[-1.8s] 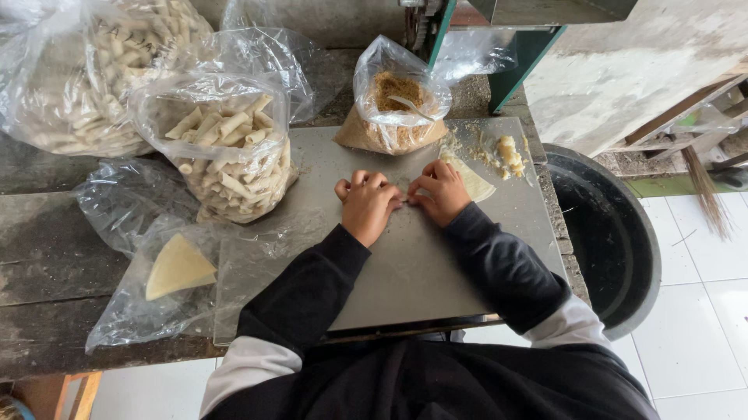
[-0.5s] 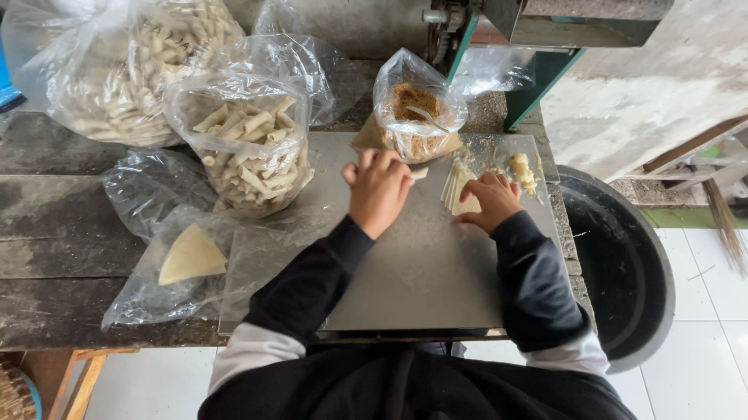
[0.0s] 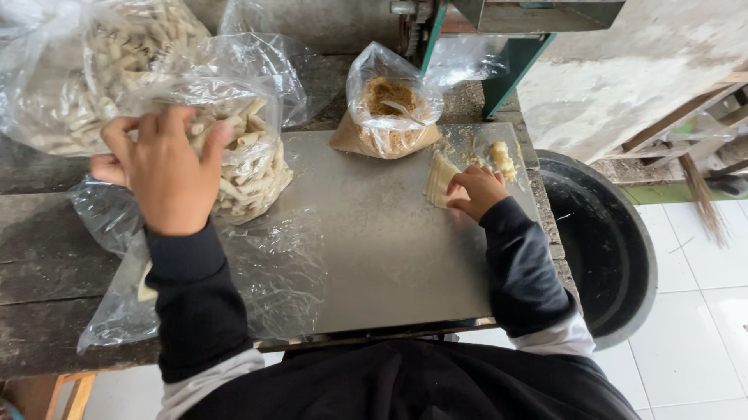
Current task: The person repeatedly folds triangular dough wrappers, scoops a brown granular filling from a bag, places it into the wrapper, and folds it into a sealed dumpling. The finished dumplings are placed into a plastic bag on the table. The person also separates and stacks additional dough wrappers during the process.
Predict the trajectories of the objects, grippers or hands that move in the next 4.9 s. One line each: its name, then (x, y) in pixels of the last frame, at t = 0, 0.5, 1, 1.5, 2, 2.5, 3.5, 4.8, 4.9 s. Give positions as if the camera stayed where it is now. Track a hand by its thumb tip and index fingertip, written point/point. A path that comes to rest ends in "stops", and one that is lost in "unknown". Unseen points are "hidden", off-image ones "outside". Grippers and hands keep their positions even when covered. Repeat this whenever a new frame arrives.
triangular dough wrapper: (445, 182) (446, 179) (462, 169) (465, 163) (392, 194) (396, 204) stops
small plastic spoon: (400, 108) (400, 108) (400, 108) (400, 108) (400, 108) (396, 104) (403, 106) (415, 218) (412, 219)
left hand: (229, 139)/(196, 134) (340, 175)/(338, 174) (438, 210)/(442, 195) (423, 207)/(426, 195) (389, 203)/(386, 201) (390, 209)/(381, 201) stops
right hand: (450, 207)/(453, 197) (451, 195)/(452, 192) (473, 161)/(470, 156) (478, 142)/(476, 136) (399, 205)/(398, 199) (410, 115)/(408, 101) (420, 96)/(414, 96) (442, 223)/(431, 216) (443, 231)/(429, 223)

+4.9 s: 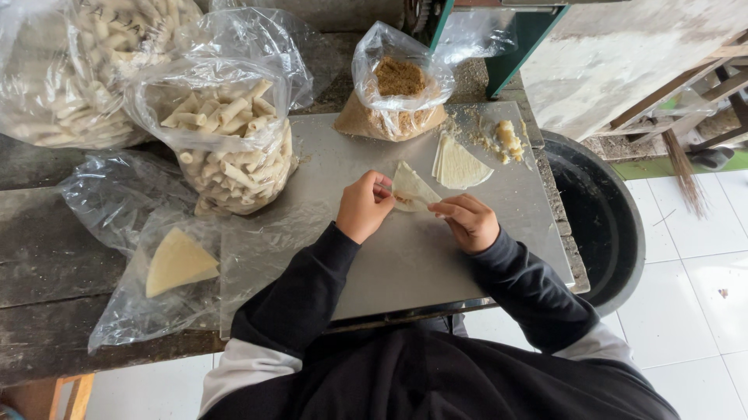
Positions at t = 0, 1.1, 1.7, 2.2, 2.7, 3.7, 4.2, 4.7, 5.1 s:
triangular dough wrapper: (411, 190) (415, 191) (408, 189) (406, 183) (402, 181) (404, 176) (401, 166) stops
small plastic spoon: (417, 202) (401, 80) stops
left hand: (392, 198)/(387, 186) (400, 196)/(398, 188) (403, 214)/(401, 202) (401, 204)/(398, 207) (404, 185)/(399, 183) (401, 185)/(394, 184) (397, 169)/(392, 167) (390, 167)/(384, 168) (393, 169)/(390, 168)
right hand: (446, 213)/(434, 205) (424, 121)/(429, 96) (430, 196)/(436, 192) (413, 204)/(409, 194) (405, 190)/(412, 182) (411, 189)/(413, 179) (406, 172)/(412, 163) (402, 168)/(407, 162) (403, 169)/(403, 161)

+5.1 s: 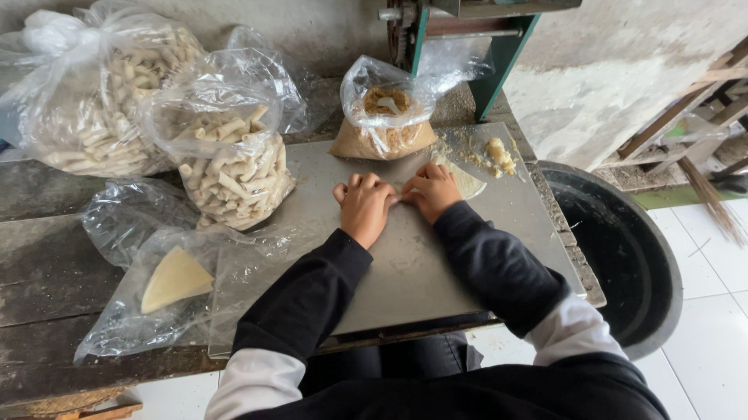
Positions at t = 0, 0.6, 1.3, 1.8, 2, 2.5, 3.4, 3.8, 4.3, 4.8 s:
triangular dough wrapper: (399, 195) (393, 189) (302, 110) hidden hidden hidden hidden hidden hidden hidden
triangular dough wrapper: (464, 180) (464, 180) (464, 180) (464, 180) (441, 177) (462, 165) (400, 198) stops
left hand: (395, 199)/(392, 198) (383, 197)/(389, 192) (298, 128)/(289, 134) (248, 152)/(228, 155) (252, 132)/(242, 135) (436, 202)/(439, 195) (388, 186)/(389, 193) (397, 203)/(392, 193) stops
right hand: (406, 200)/(406, 193) (413, 199)/(395, 185) (439, 193)/(450, 180) (442, 207)/(446, 186) (438, 196)/(440, 190) (471, 143)/(470, 137) (403, 184)/(400, 174) (412, 127)/(409, 104) (381, 93)/(380, 91) (423, 71)/(413, 77)

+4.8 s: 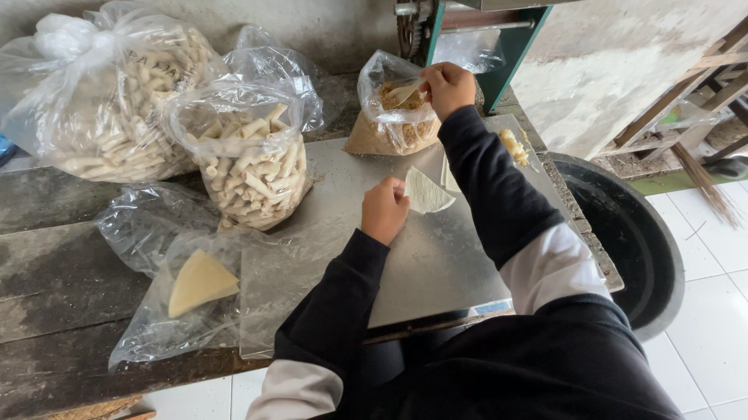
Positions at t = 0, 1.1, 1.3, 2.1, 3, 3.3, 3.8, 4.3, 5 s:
small plastic spoon: (404, 92) (427, 193) (418, 207) (413, 96) (434, 183) (447, 201) (435, 106) (397, 103) (397, 103)
left hand: (407, 197)/(402, 186) (396, 199)/(393, 189) (395, 199)/(393, 189) (401, 197)/(398, 188) (400, 198)/(395, 189) (399, 197)/(396, 189) (395, 195)/(397, 186) (407, 200)/(403, 186) (415, 200)/(413, 199)
right hand: (428, 66)/(419, 72) (450, 190)/(445, 188) (442, 223)/(432, 214) (435, 73)/(428, 74) (467, 170)/(458, 172) (464, 208)/(455, 200) (465, 118)/(458, 115) (448, 164)/(445, 156) (449, 200)/(446, 195)

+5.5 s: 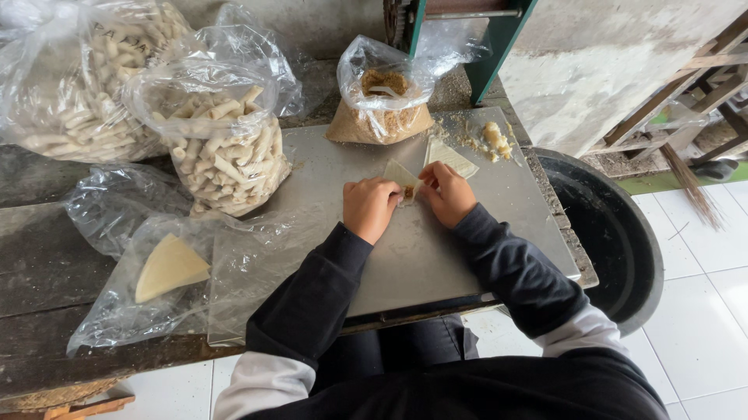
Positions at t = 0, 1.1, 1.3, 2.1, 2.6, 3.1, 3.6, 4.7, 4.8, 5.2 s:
left hand: (401, 195)/(400, 196) (400, 202)/(398, 198) (397, 191)/(394, 193) (392, 177)/(389, 178) (396, 186)/(391, 188) (392, 179)/(384, 179) stops
right hand: (424, 188)/(425, 176) (408, 195)/(405, 186) (405, 204)/(404, 190) (395, 181)/(397, 178) (400, 189)/(402, 180) (395, 178)/(401, 171) stops

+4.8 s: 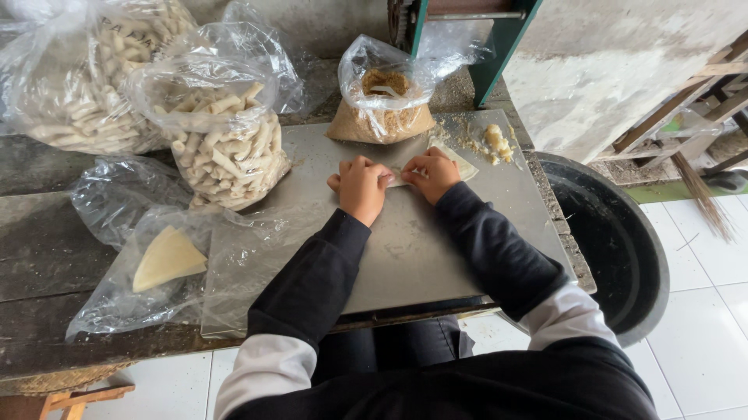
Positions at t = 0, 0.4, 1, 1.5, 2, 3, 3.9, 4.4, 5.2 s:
triangular dough wrapper: (397, 177) (396, 177) (398, 174) (394, 140) hidden hidden hidden hidden hidden
triangular dough wrapper: (458, 162) (458, 162) (458, 162) (436, 160) (455, 149) (410, 184) stops
small plastic spoon: (387, 90) (387, 90) (387, 90) (387, 90) (387, 90) (387, 90) (394, 85) (396, 82) (412, 176)
left hand: (392, 180)/(390, 180) (391, 180)/(389, 180) (394, 159)/(387, 162) (388, 143)/(381, 141) (212, 93)/(190, 105) (395, 193)/(375, 186) (395, 189)/(389, 185) (392, 183)/(388, 186) (382, 188)/(379, 183)
right hand: (404, 180)/(406, 174) (403, 180)/(406, 175) (413, 140)/(423, 142) (430, 176)/(436, 170) (467, 129)/(468, 128) (420, 105)/(421, 81) (409, 71)/(406, 72) (431, 65)/(420, 68) (444, 167)/(433, 168)

